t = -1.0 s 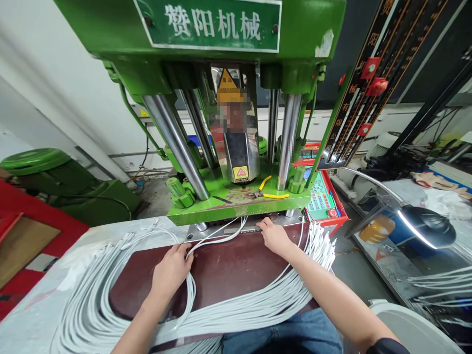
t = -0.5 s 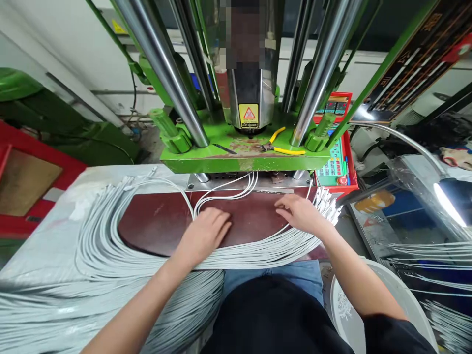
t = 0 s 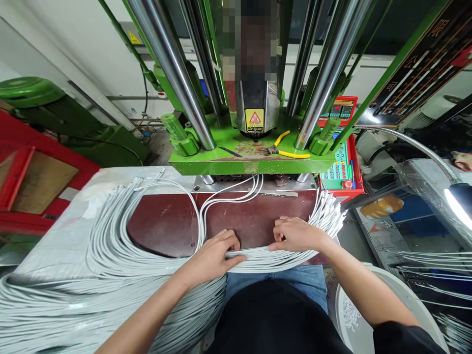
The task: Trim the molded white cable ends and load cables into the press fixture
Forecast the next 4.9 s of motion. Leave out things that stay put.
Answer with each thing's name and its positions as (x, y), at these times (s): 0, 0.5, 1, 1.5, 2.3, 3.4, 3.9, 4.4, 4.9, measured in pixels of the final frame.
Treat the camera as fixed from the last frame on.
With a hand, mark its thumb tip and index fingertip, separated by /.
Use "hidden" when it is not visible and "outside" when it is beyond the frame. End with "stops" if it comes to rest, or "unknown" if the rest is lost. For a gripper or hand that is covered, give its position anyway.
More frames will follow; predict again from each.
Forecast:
bunch of four white cables: (254, 253) (255, 234) (255, 237) (253, 243) (268, 277) (315, 254) (314, 254) (307, 253) (315, 256)
left hand: (245, 256)/(238, 254) (241, 243)/(236, 252) (243, 251)/(239, 257) (242, 250)/(240, 257) (278, 304)/(278, 294) (321, 230)/(324, 229) (320, 227)/(321, 235) (320, 227)/(316, 237) (321, 226)/(319, 231)
right hand: (270, 249)/(280, 244) (271, 244)/(273, 235) (272, 238)/(274, 236) (274, 245)/(276, 247) (318, 203)/(319, 215) (317, 200)/(300, 209) (314, 201)/(303, 203) (315, 200)/(305, 195) (295, 213)/(282, 210)

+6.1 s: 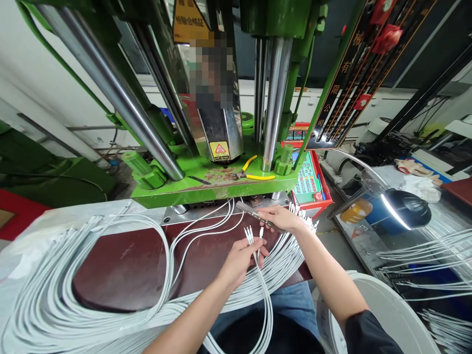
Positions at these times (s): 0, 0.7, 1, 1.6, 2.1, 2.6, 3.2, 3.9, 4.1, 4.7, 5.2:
metal fixture bar: (254, 213) (252, 218) (255, 214) (256, 216) (255, 217) (258, 216) (256, 219) (264, 215) (262, 217) (260, 217) (266, 219)
bunch of four white cables: (260, 272) (263, 272) (268, 271) (267, 272) (266, 271) (267, 272) (267, 271) (265, 270) (264, 269) (264, 271) (274, 268)
bunch of white cables with molded ends: (204, 226) (204, 226) (204, 226) (204, 226) (204, 226) (204, 226) (204, 226) (204, 226) (204, 226) (204, 226) (218, 215)
left hand: (265, 239)/(266, 244) (270, 239)/(270, 243) (268, 236)/(268, 238) (266, 235)/(266, 239) (268, 235)/(266, 241) (260, 231)/(261, 234) (262, 231)/(264, 236) (253, 234)/(254, 238) (251, 230)/(253, 235) (251, 228)/(254, 234) (243, 218)/(231, 205)
right hand: (257, 217)/(253, 212) (257, 220)/(250, 217) (261, 217)/(254, 213) (261, 217)/(254, 214) (260, 219)/(252, 216) (262, 218)/(255, 215) (261, 221)/(253, 217) (264, 215)/(258, 213) (264, 217)/(256, 215) (263, 218)/(255, 216) (268, 220)/(263, 220)

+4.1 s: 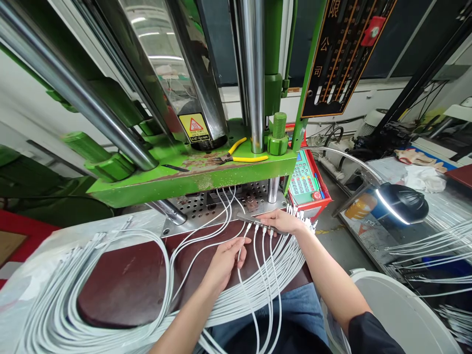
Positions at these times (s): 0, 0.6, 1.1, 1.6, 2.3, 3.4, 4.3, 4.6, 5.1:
metal fixture bar: (258, 221) (255, 222) (262, 223) (256, 231) (235, 239) (238, 235) stops
bunch of four white cables: (263, 275) (262, 277) (272, 273) (272, 270) (254, 274) (254, 289) stops
bunch of white cables with molded ends: (206, 232) (206, 232) (211, 223) (215, 230) (225, 224) (205, 221) (229, 304) (228, 317) (235, 313)
left hand: (246, 237)/(250, 241) (247, 235)/(251, 239) (238, 224)/(226, 212) (225, 234)/(227, 227) (238, 191)/(241, 197) (225, 196)/(232, 201) (195, 234)/(213, 238) (201, 234)/(216, 238) (210, 238)/(222, 240)
right hand: (260, 222)/(253, 220) (258, 223)/(252, 221) (264, 224)/(260, 224) (266, 236)/(262, 231) (241, 241)/(241, 240) unknown

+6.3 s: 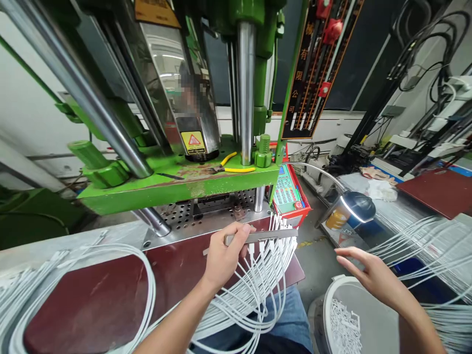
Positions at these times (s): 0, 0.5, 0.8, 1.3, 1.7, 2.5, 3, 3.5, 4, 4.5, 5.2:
metal fixture bar: (262, 236) (267, 225) (272, 209) (270, 210) (272, 203) (240, 222) (236, 232) stops
bunch of white cables with molded ends: (267, 278) (269, 269) (263, 279) (269, 288) (227, 326) (175, 262) stops
single white cable with molded plug: hidden hidden (260, 256) (279, 280) (228, 310) (245, 268) (246, 277) stops
left hand: (247, 226)/(254, 234) (259, 234)/(258, 248) (266, 264)/(262, 288) (291, 268)/(291, 294) (245, 315)/(253, 341) (243, 241)/(253, 240) (244, 246)/(250, 261) (245, 245)/(247, 265) (245, 246)/(246, 268) stops
right hand: (341, 261)/(335, 256) (273, 226)/(277, 235) (275, 210)/(282, 222) (275, 210)/(281, 221) (276, 205)/(285, 218) (246, 224)/(252, 230) (245, 236)/(249, 234) stops

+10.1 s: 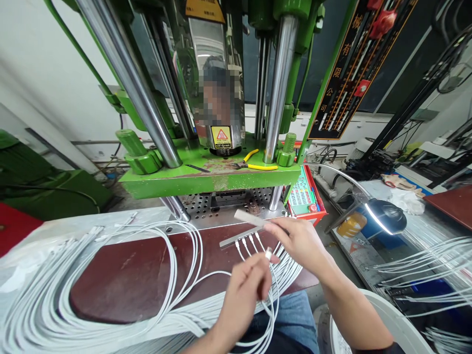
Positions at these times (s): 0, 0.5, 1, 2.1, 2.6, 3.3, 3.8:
yellow-handled cutters: (252, 163) (252, 163) (252, 163) (329, 245) (321, 260) (314, 275) (294, 260)
metal fixture bar: (258, 221) (232, 221) (242, 220) stops
single white cable with molded plug: (276, 283) (289, 309) (311, 353) (270, 272) (287, 261) (296, 249) (288, 248)
right hand: (268, 224)/(267, 226) (234, 227)/(240, 219) (232, 222)/(236, 215) (331, 255)/(315, 222) unknown

